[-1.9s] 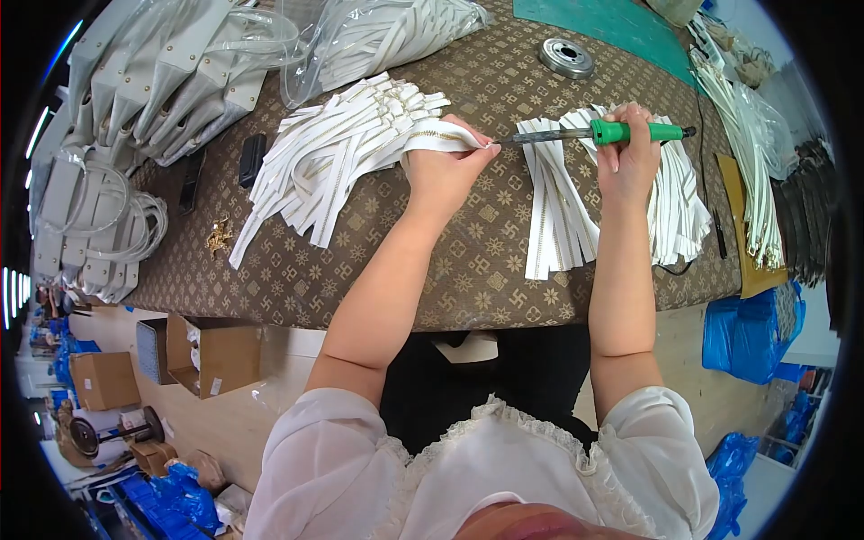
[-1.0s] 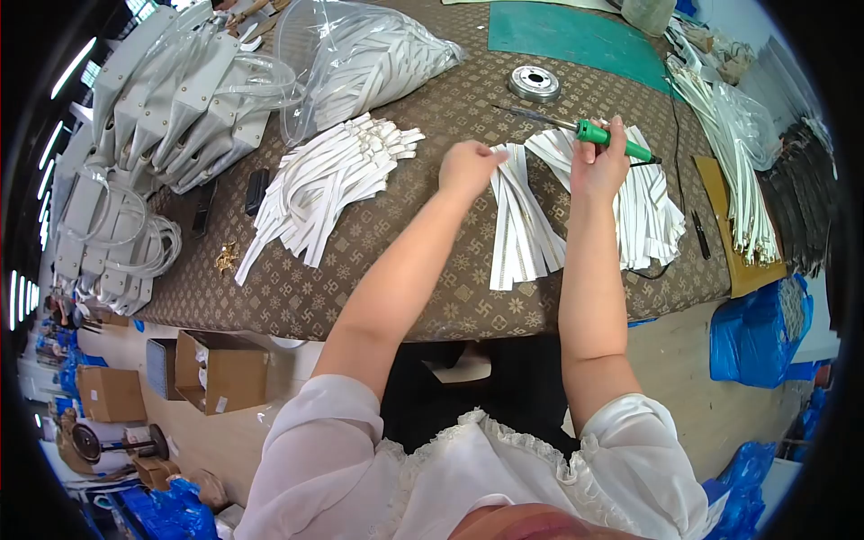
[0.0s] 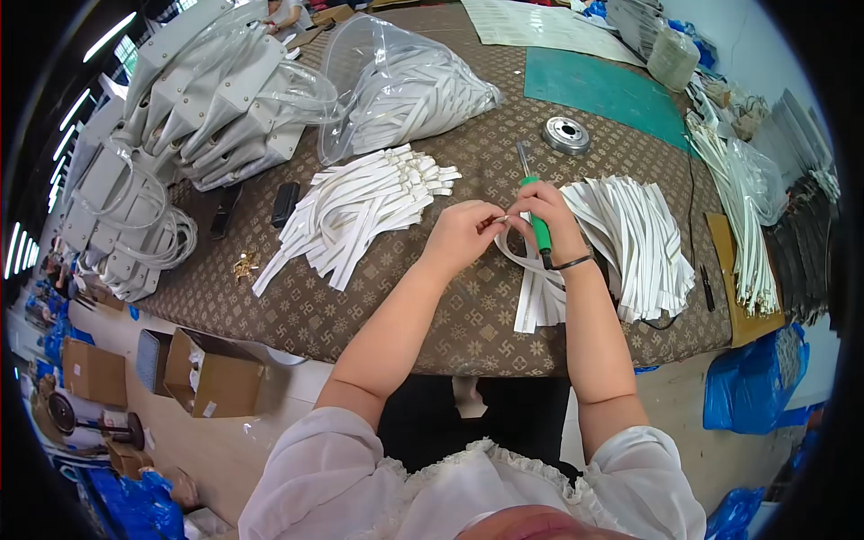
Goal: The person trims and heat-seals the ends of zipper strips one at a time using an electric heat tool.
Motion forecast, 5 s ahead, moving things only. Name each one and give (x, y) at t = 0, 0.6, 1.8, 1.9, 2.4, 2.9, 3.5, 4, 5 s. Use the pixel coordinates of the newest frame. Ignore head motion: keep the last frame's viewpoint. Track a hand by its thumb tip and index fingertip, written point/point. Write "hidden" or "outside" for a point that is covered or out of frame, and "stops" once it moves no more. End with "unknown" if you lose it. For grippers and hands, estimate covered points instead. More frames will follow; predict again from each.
green-handled electric heat tool: (532, 193) (524, 196) (534, 192) (530, 191) (531, 192) (530, 191) (523, 195) (525, 195) (580, 204)
white zipper strip: (513, 254) (510, 250) (515, 280) (514, 277) (517, 273) (517, 275) (518, 274) (516, 274) (496, 259)
left hand: (500, 226)/(501, 214) (499, 224)/(496, 220) (502, 222)/(504, 218) (500, 220)/(502, 215) (497, 211)/(499, 205) (497, 215)/(497, 209) (501, 208)/(500, 207) (502, 210)/(495, 201) (471, 197)/(456, 186)
right hand: (516, 219)/(518, 209) (513, 220)/(513, 213) (516, 217)/(520, 211) (513, 215)/(519, 210) (514, 213)/(517, 206) (514, 217)/(514, 206) (511, 217)/(513, 209) (510, 216)/(514, 210) (622, 192)/(606, 204)

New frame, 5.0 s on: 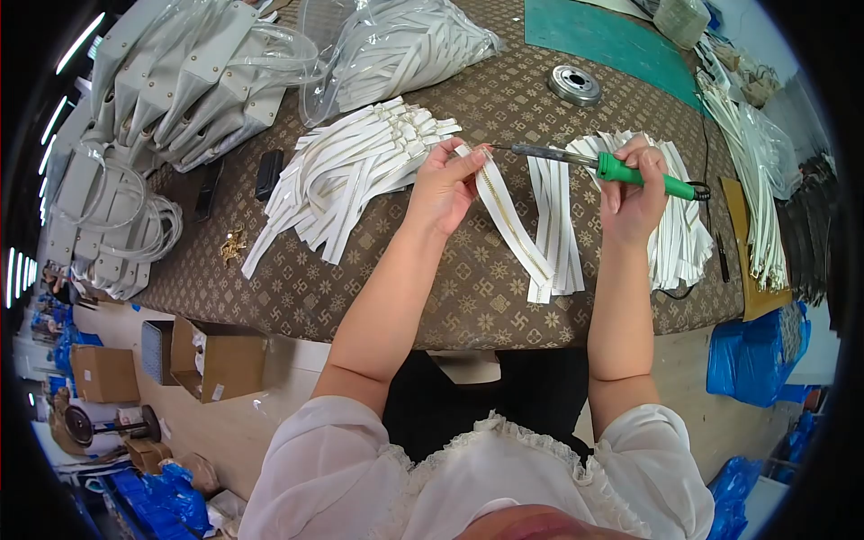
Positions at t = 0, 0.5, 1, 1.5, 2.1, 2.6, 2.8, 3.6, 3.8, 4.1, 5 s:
green-handled electric heat tool: (606, 166) (601, 166) (598, 169) (596, 169) (595, 166) (590, 170) (591, 171) (592, 168) (588, 169) (598, 165) (543, 160)
right hand: (654, 155)/(636, 167) (644, 155)/(627, 165) (641, 162)/(624, 170) (640, 159)/(624, 169) (636, 157)/(619, 168) (631, 159)/(615, 170) (630, 159)/(614, 170) (636, 157)/(618, 167) (630, 158)/(613, 168) (634, 155)/(618, 164) (533, 177)/(535, 172)

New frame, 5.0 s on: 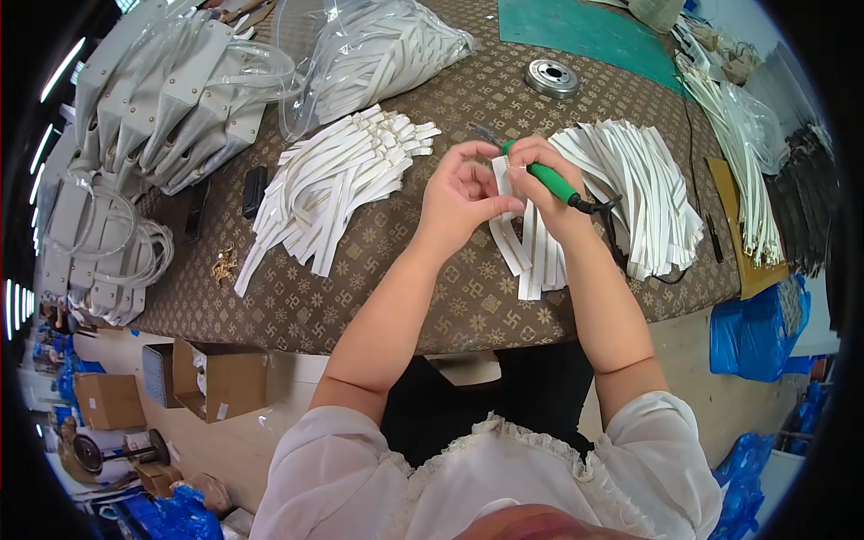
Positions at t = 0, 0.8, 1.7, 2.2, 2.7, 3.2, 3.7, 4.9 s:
white zipper strip: (502, 229) (507, 223) (481, 235) (483, 233) (483, 232) (481, 229) (493, 225) (493, 228)
left hand: (513, 198)/(495, 151) (490, 179)/(495, 173) (480, 176)/(483, 167) (486, 173)/(474, 153) (496, 175)/(465, 140) (479, 169)/(453, 136) (482, 172)/(462, 130) (484, 171)/(490, 160)

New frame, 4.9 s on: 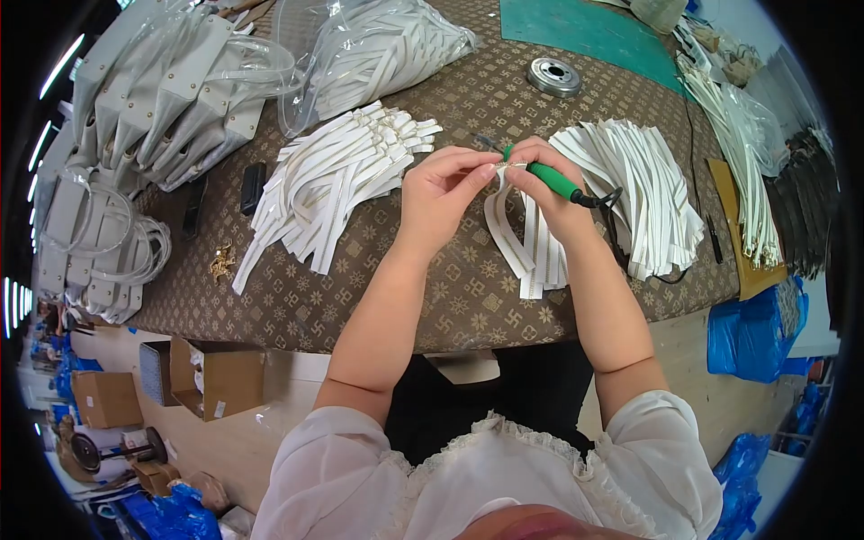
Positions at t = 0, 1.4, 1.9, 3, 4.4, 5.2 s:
white zipper strip: (497, 227) (491, 229) (487, 228) (487, 231) (484, 235) (478, 247)
left hand: (488, 169)/(495, 158) (490, 171)/(494, 162) (489, 171)/(485, 160) (494, 171)/(496, 170) (489, 175)/(485, 172) (493, 190)/(491, 185)

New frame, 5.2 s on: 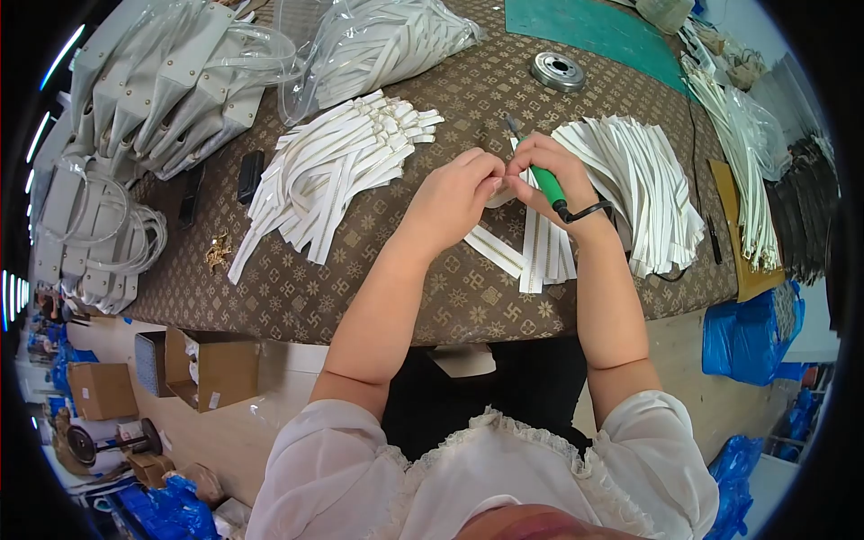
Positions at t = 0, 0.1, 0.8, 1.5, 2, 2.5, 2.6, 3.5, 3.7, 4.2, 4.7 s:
green-handled electric heat tool: (529, 158) (529, 159) (548, 144) (527, 145) (603, 120) (590, 156) (588, 157) (614, 140) (600, 140) (595, 144) (595, 144)
white zipper strip: (479, 239) (481, 240) (481, 163) (437, 158) (416, 152) (455, 163) (456, 164) (427, 147) (423, 145) (423, 156) (422, 155)
left hand: (496, 182)/(493, 177) (497, 183)/(495, 179) (529, 207)/(531, 215) (496, 160)/(474, 135) (473, 158)/(459, 145) (504, 210)/(496, 187) (506, 214)/(498, 191) (489, 175)/(470, 151) (487, 160)/(461, 130) (492, 165)/(475, 159) (490, 164)/(475, 159)
right hand: (518, 181)/(520, 174) (519, 183)/(521, 177) (534, 154)/(538, 152) (511, 161)/(516, 158) (627, 114)/(614, 114) (601, 116)/(591, 138) (598, 118)/(589, 140) (639, 111)/(627, 123) (634, 114)/(618, 125) stops

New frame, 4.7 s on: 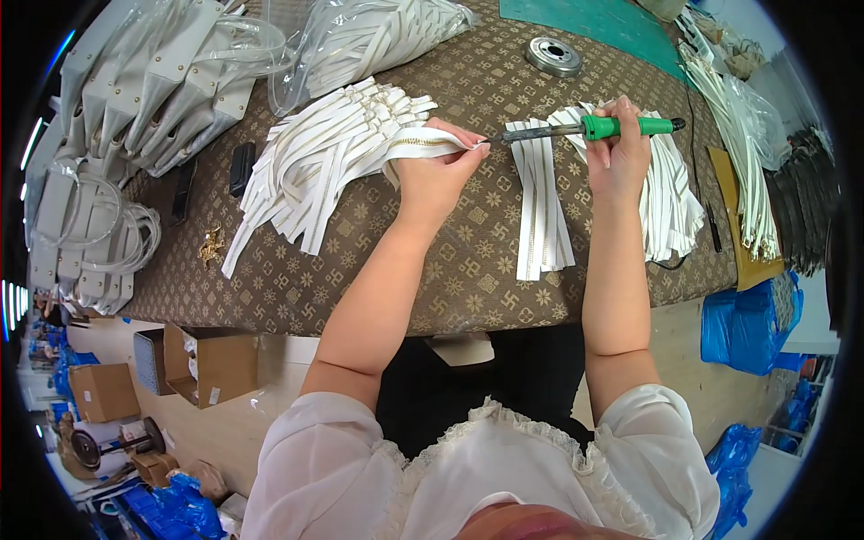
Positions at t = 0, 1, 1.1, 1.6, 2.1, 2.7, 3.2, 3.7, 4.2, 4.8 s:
green-handled electric heat tool: (593, 128) (616, 120) (618, 118) (621, 119) (619, 120) (611, 118) (557, 125) (553, 119) (542, 119) (534, 121)
white zipper strip: (414, 140) (298, 130) (244, 125) hidden hidden hidden hidden hidden hidden hidden
white zipper strip: hidden hidden hidden (524, 201) (517, 200) (496, 186) (499, 193) (502, 193) (497, 203) (508, 206)
left hand: (485, 149)/(469, 144) (372, 101)/(346, 97) (312, 80)/(291, 81) (534, 152)/(517, 147) (508, 163)/(497, 156) (492, 137)/(487, 130) (496, 140)/(491, 132) (489, 133)/(486, 122) (495, 146)/(493, 137) (496, 154)/(495, 149)
right hand: (629, 102)/(613, 110) (651, 106)/(635, 110) (652, 107)/(637, 111) (657, 107)/(643, 113) (657, 106)/(641, 113) (646, 106)/(633, 110) (532, 122)/(534, 111) (525, 129)/(530, 120) (517, 139)/(518, 130) (514, 148)/(519, 140)

